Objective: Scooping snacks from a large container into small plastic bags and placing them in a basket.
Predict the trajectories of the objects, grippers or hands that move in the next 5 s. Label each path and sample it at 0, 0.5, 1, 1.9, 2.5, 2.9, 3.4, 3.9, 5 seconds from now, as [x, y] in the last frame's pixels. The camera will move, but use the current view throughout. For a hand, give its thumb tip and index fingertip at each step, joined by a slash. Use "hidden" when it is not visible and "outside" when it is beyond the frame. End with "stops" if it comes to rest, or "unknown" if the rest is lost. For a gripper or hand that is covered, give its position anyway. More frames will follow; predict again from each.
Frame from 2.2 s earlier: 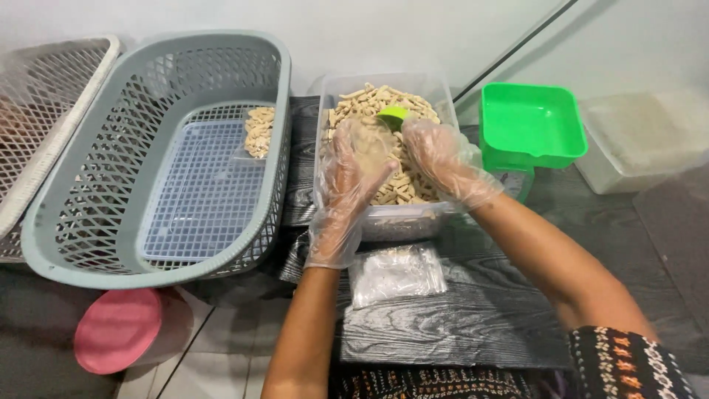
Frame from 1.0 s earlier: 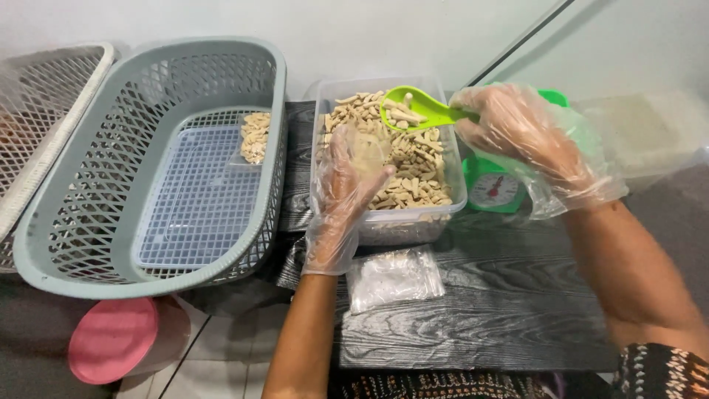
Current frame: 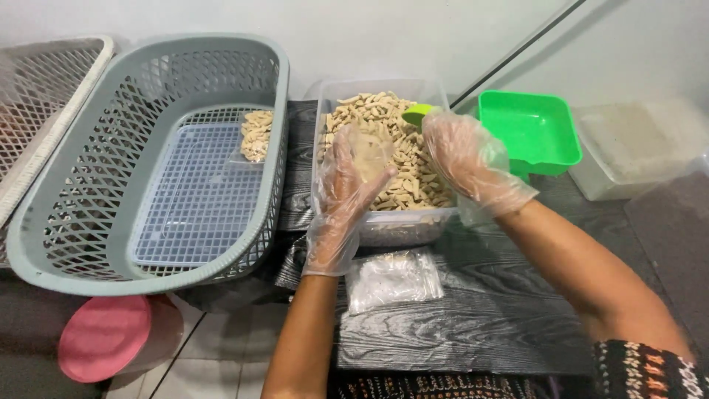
lime green plastic spoon: [420, 114] [410, 142] [422, 154] [418, 103] [413, 116] [410, 158] [415, 181] [424, 145] [414, 105]
right hand: [422, 101]/[409, 71] [435, 118]/[430, 96] [445, 123]/[441, 108] [456, 123]/[461, 122] [436, 126]/[456, 148] [418, 154]/[429, 162] [428, 174]/[433, 169] [442, 163]/[440, 150] [437, 103]/[459, 142]

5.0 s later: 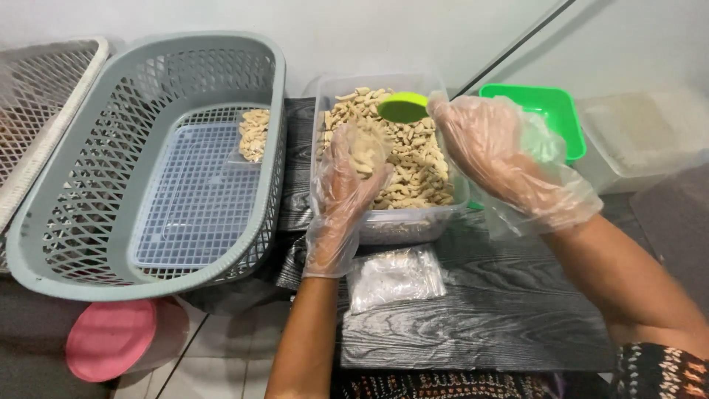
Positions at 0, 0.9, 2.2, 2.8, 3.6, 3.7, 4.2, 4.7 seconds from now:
lime green plastic spoon: [410, 107] [420, 171] [388, 119] [400, 144] [432, 142] [432, 135] [434, 119] [405, 114]
left hand: [391, 164]/[344, 123] [394, 167]/[349, 123] [391, 163]/[346, 124] [395, 172]/[352, 126] [399, 167]/[352, 120] [408, 172]/[355, 122] [400, 182]/[350, 125] [404, 177]/[358, 118]
right hand: [433, 105]/[456, 144] [428, 171]/[441, 172] [454, 132]/[423, 101] [417, 146]/[406, 127] [452, 159]/[461, 154] [450, 148]/[464, 151] [458, 131]/[469, 137] [477, 134]/[486, 134]

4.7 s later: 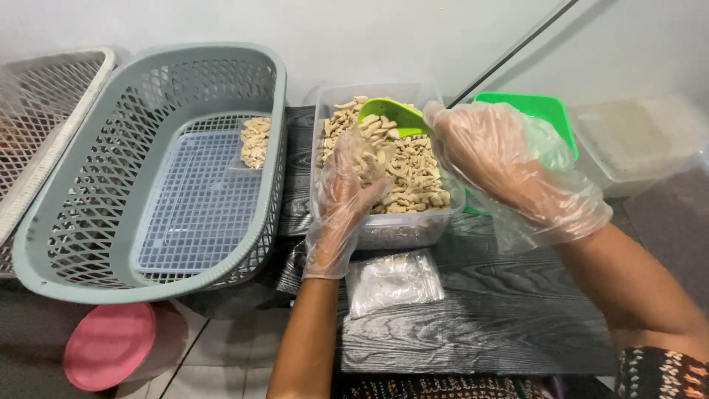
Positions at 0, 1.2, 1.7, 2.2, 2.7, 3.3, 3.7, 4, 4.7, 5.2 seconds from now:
lime green plastic spoon: [403, 117] [422, 168] stops
small clear plastic snack bag: [367, 158] [369, 153] [369, 155] [365, 157] [365, 154] [373, 157] [375, 159] [384, 155] [424, 235] [430, 269]
left hand: [402, 178]/[357, 121] [399, 171]/[357, 121] [398, 181]/[355, 132] [398, 177]/[348, 124] [389, 180]/[349, 138] [392, 193]/[369, 146] [396, 193]/[363, 142] [406, 200]/[380, 143] [405, 291]/[396, 227] [395, 293]/[396, 270]
right hand: [473, 137]/[482, 137] [389, 133]/[382, 119] [397, 117]/[395, 111] [369, 162]/[372, 156] [368, 144]/[382, 135] [374, 140]/[392, 126] [392, 133]/[393, 128] [399, 118]/[410, 122] [444, 172]/[460, 173] [480, 234]/[477, 236]

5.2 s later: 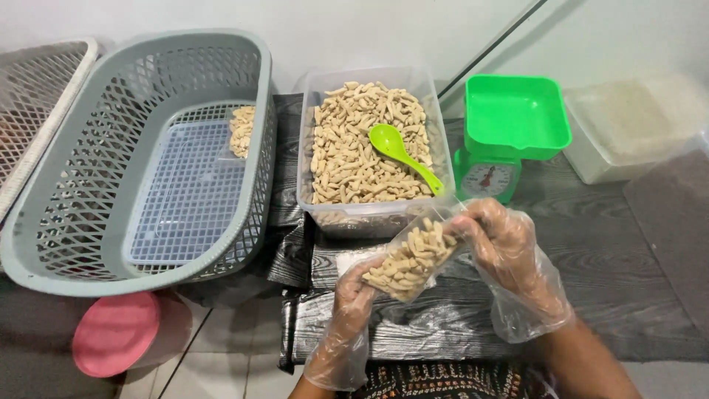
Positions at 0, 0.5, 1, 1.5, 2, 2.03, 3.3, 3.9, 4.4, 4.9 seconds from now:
small clear plastic snack bag: [413, 256] [419, 259] [422, 264] [431, 272] [405, 288] [403, 288] [414, 292] [408, 297] [405, 297] [403, 291]
left hand: [380, 280]/[382, 258] [385, 284]/[383, 277] [387, 288]/[390, 287] [404, 302]/[385, 263] [419, 309]/[403, 268] [420, 311]/[404, 268] [424, 308]/[412, 274] [422, 305]/[416, 280] [416, 298]/[410, 279] [423, 303]/[411, 270]
right hand: [459, 220]/[457, 223] [465, 240]/[461, 241] [470, 241]/[465, 244] [449, 266]/[454, 261] [439, 281]/[441, 249] [438, 289]/[437, 249] [426, 304]/[423, 273] [434, 292]/[433, 286] [430, 291]/[429, 282] [426, 298]/[422, 277]

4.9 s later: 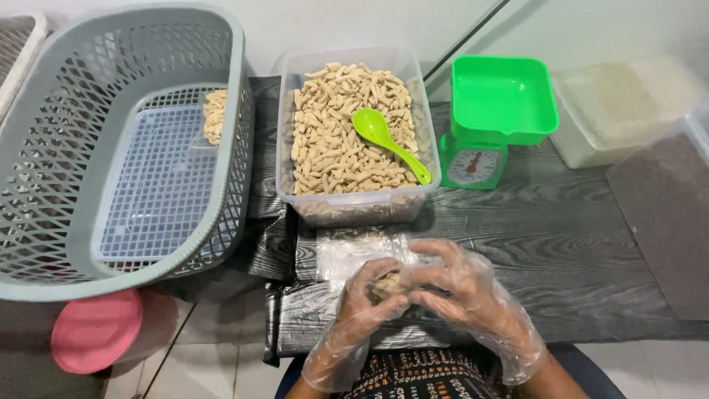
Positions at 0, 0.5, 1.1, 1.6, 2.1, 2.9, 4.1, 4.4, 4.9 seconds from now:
small clear plastic snack bag: [389, 287] [385, 292] [412, 285] [539, 100] [510, 119] [512, 108] [539, 62] [477, 194] [404, 266]
left hand: [410, 299]/[397, 265] [408, 301]/[399, 274] [419, 285]/[417, 250] [503, 105]/[503, 100] [479, 127]/[480, 113] [381, 155]/[374, 134] [377, 156]/[374, 139] [426, 213]/[421, 167] [417, 258]/[424, 248]
right hand: [412, 294]/[409, 272] [404, 300]/[393, 283] [438, 265]/[426, 263] [591, 112]/[593, 117] [536, 137]/[542, 126] [569, 174]/[569, 170] [623, 17]/[627, 21] [536, 151]/[543, 152] [428, 253]/[428, 241]

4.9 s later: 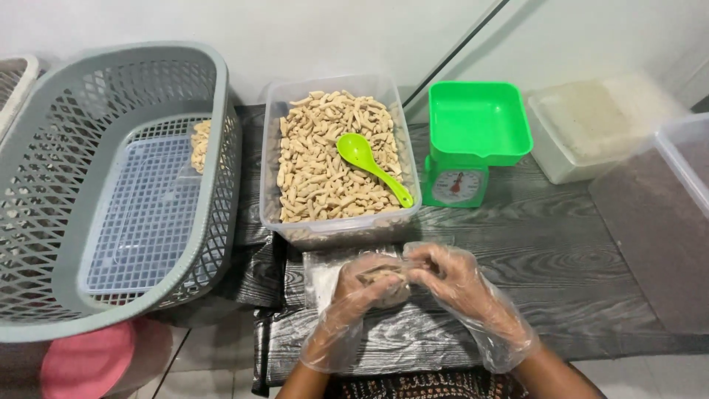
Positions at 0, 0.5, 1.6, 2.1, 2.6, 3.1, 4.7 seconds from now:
small clear plastic snack bag: [387, 284] [389, 293] [389, 301] [390, 307] [322, 298] [119, 108] [169, 137]
left hand: [398, 277]/[406, 265] [390, 291]/[395, 272] [397, 308]/[392, 275] [404, 327]/[391, 283] [314, 331]/[296, 272] [167, 282]/[158, 273] [258, 297]/[252, 286]
right hand: [411, 270]/[411, 258] [413, 276]/[414, 279] [406, 285]/[406, 284] [406, 291]/[402, 288] [344, 277]/[322, 268] [80, 78]/[103, 100] [398, 290]/[381, 258]

